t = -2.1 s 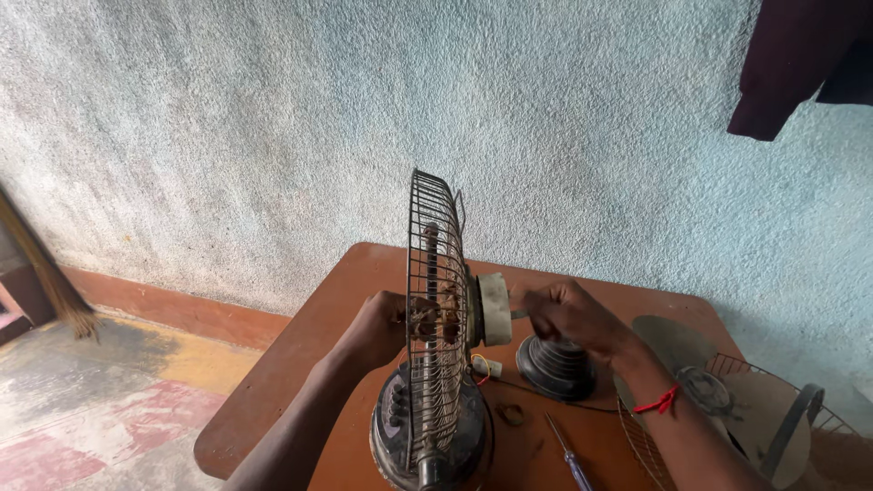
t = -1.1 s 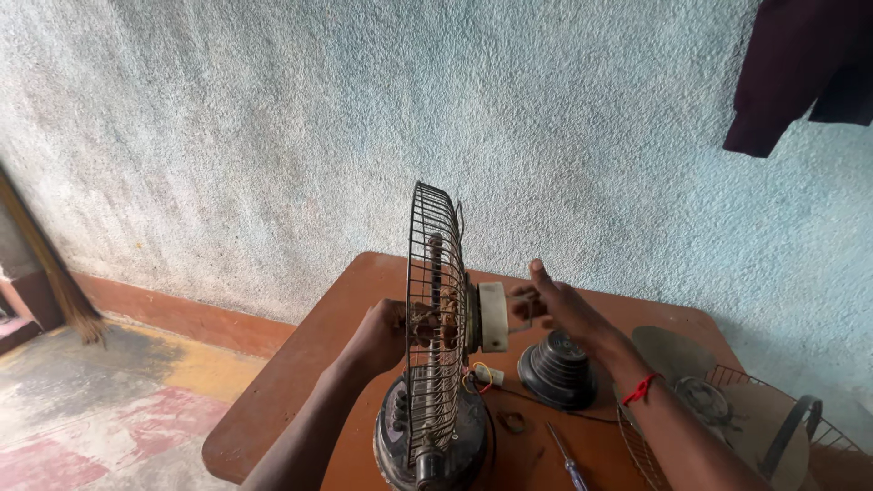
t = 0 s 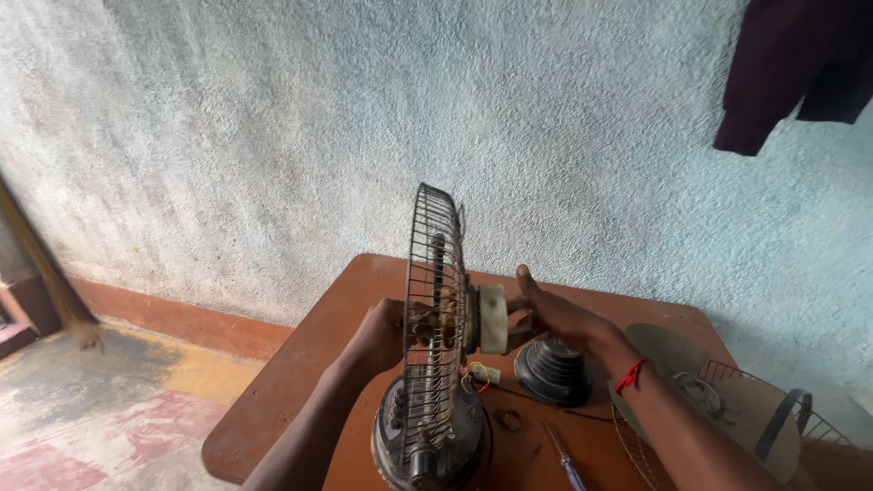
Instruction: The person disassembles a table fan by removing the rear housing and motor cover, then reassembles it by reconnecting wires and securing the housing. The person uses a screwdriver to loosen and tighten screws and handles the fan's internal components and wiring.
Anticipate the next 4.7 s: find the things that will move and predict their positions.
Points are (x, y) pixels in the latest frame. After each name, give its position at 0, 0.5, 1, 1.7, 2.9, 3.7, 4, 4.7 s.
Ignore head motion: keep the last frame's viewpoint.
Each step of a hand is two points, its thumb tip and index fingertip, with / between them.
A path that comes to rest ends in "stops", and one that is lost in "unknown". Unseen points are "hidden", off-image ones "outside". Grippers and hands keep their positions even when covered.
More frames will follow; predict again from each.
left hand: (423, 324)/(436, 322) (423, 314)/(433, 314) (420, 323)/(430, 312) (415, 324)/(430, 313) (419, 322)/(428, 315) (419, 323)/(431, 315) (417, 325)/(429, 320) (403, 328)/(430, 315)
right hand: (522, 275)/(503, 304) (502, 342)/(494, 287) (504, 342)/(499, 290) (499, 290)/(508, 280) (512, 310)/(519, 302) (491, 356)/(487, 284) (485, 340)/(481, 280) (492, 272)/(482, 331)

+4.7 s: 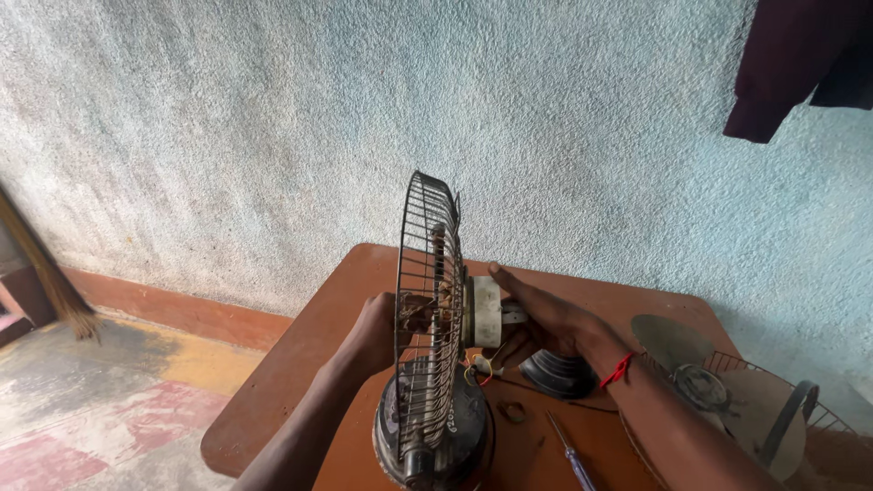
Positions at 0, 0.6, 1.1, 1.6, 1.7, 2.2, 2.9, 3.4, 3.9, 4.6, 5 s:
left hand: (405, 324)/(433, 311) (424, 321)/(434, 323) (416, 248)/(435, 275) (444, 263)/(457, 283) (439, 266)/(455, 276) (431, 257)/(437, 288) (435, 349)/(440, 322) (442, 331)/(429, 313) (434, 318)/(421, 305) (439, 326)/(427, 325) (422, 322)/(416, 296)
right hand: (497, 266)/(486, 326) (500, 351)/(488, 278) (495, 343)/(482, 282) (486, 296)/(478, 284) (483, 293)/(477, 281) (479, 361)/(484, 278) (482, 357)/(484, 272) (485, 352)/(486, 277) (473, 350)/(482, 277) (473, 325)/(486, 322) (484, 319)/(480, 288)

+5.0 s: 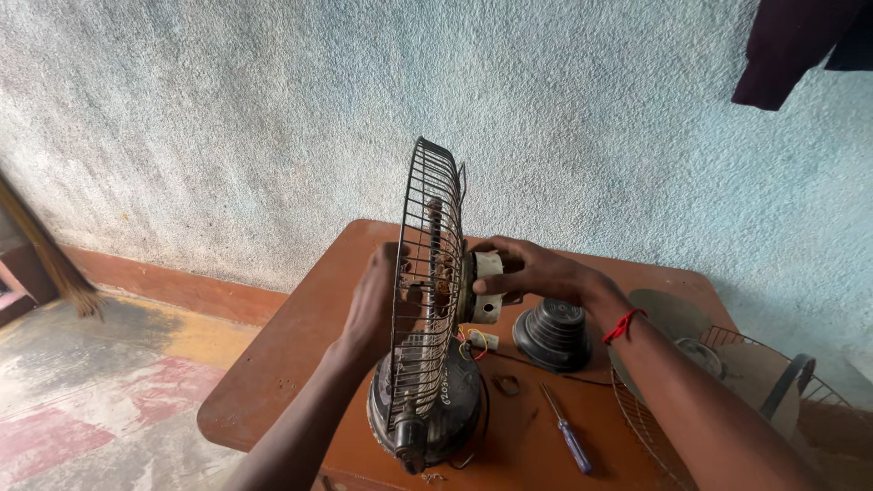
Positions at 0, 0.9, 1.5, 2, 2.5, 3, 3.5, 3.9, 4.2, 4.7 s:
table fan with wire guard: (438, 300) (440, 305) (440, 290) (441, 291) (441, 287) (443, 287) (443, 288) (454, 297) (470, 310) (468, 310)
left hand: (416, 290)/(410, 264) (420, 288)/(362, 263) (382, 253)/(334, 213) (427, 262)/(451, 223) (433, 306)/(467, 257) (431, 307)/(462, 259) (404, 247)/(385, 202) (353, 239)/(372, 252) (444, 289)/(446, 272) (462, 303)/(463, 278)
right hand: (479, 287)/(476, 258) (487, 268)/(495, 266) (514, 251)/(483, 320) (453, 333)/(495, 260) (464, 312)/(507, 264) (462, 331)/(506, 269) (473, 324)/(507, 270) (516, 318)/(520, 264) (536, 327)/(524, 270) (532, 321)/(519, 262)

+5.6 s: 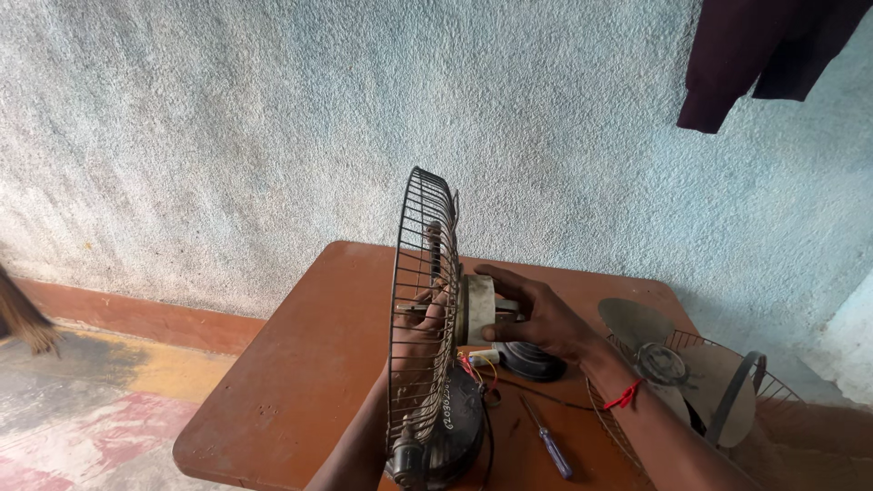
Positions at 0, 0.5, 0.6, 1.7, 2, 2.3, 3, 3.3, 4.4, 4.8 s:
table fan with wire guard: (438, 323) (435, 323) (436, 321) (438, 323) (437, 324) (431, 329) (442, 336) (428, 337) (404, 327) (383, 331)
left hand: (442, 297)/(456, 296) (440, 298)/(445, 291) (441, 295)/(450, 290) (444, 298)/(458, 295) (443, 297)/(457, 299) (434, 296)/(438, 322) (427, 313)/(428, 311) (364, 301)/(380, 316) (314, 364)/(318, 377) (294, 392)/(294, 397)
right hand: (486, 337)/(476, 271) (483, 332)/(473, 273) (482, 330)/(473, 274) (474, 332)/(475, 280) (475, 333)/(473, 280) (491, 365)/(495, 295) (478, 358)/(485, 283) (461, 359)/(475, 280) (469, 255)/(473, 258) (452, 282)/(435, 288)

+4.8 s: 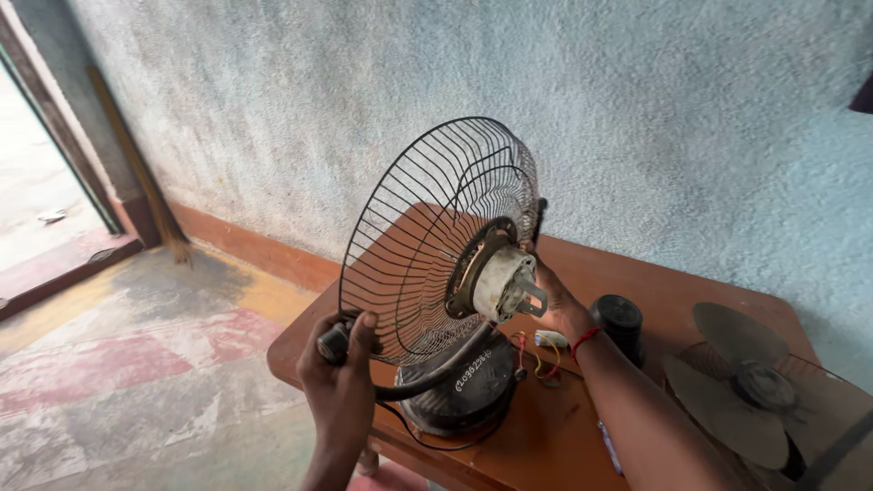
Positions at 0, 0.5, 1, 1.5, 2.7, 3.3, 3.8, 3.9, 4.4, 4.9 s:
table fan with wire guard: (453, 282) (431, 257) (436, 251) (434, 288) (435, 316) (439, 317) stops
white capacitor with wires: (550, 340) (550, 340) (550, 340) (550, 340) (550, 340) (601, 357) (622, 343) (626, 347) (668, 307) (596, 299)
left hand: (368, 317)/(366, 323) (324, 254)/(327, 264) (324, 243)/(329, 264) (335, 283)/(342, 302) (330, 319)/(304, 323) (385, 315)/(377, 307) (498, 305)/(489, 297) (518, 317)/(509, 310) (528, 316)/(527, 316) (435, 263)/(432, 264)
right hand: (528, 251)/(509, 257) (517, 241)/(513, 264) (518, 240)/(537, 251) (505, 271)/(531, 290) (586, 357)/(566, 351) (596, 344)/(597, 332) (595, 316)/(591, 291) (593, 318)/(588, 298) (595, 261)/(590, 247) (563, 277)/(555, 255)

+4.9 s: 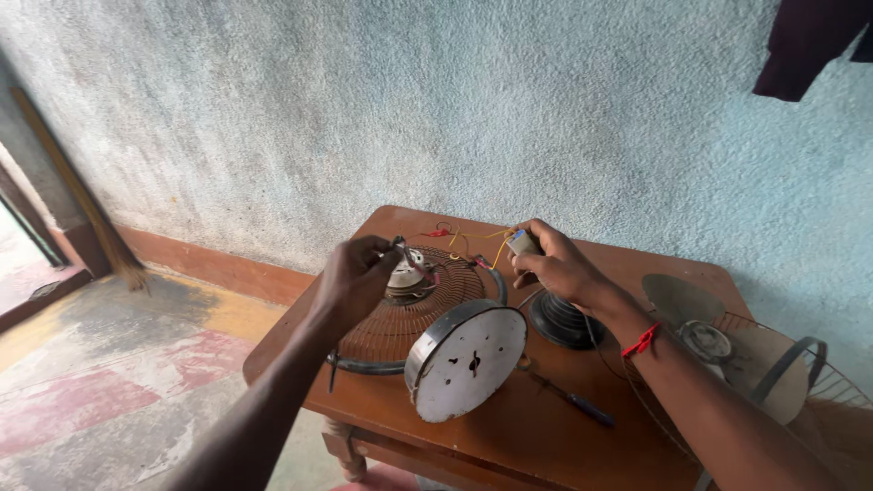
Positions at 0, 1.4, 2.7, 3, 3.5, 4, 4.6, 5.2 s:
white capacitor with wires: (522, 247) (493, 269) (463, 248) (454, 245) (427, 231) (397, 228) (385, 206) (371, 218)
left hand: (399, 253)/(396, 255) (335, 356)/(320, 354) (327, 353)/(323, 354) (333, 360)/(329, 365) (352, 312)/(338, 292) (378, 268)/(372, 230) (395, 270)/(374, 222) (384, 265)/(374, 258)
right hand: (517, 259)/(510, 240) (496, 272)/(511, 258) (479, 263)/(482, 250) (467, 260)/(471, 249) (455, 254)/(458, 236) (425, 258)/(426, 244) (411, 248)/(408, 229) (408, 258)/(403, 241)

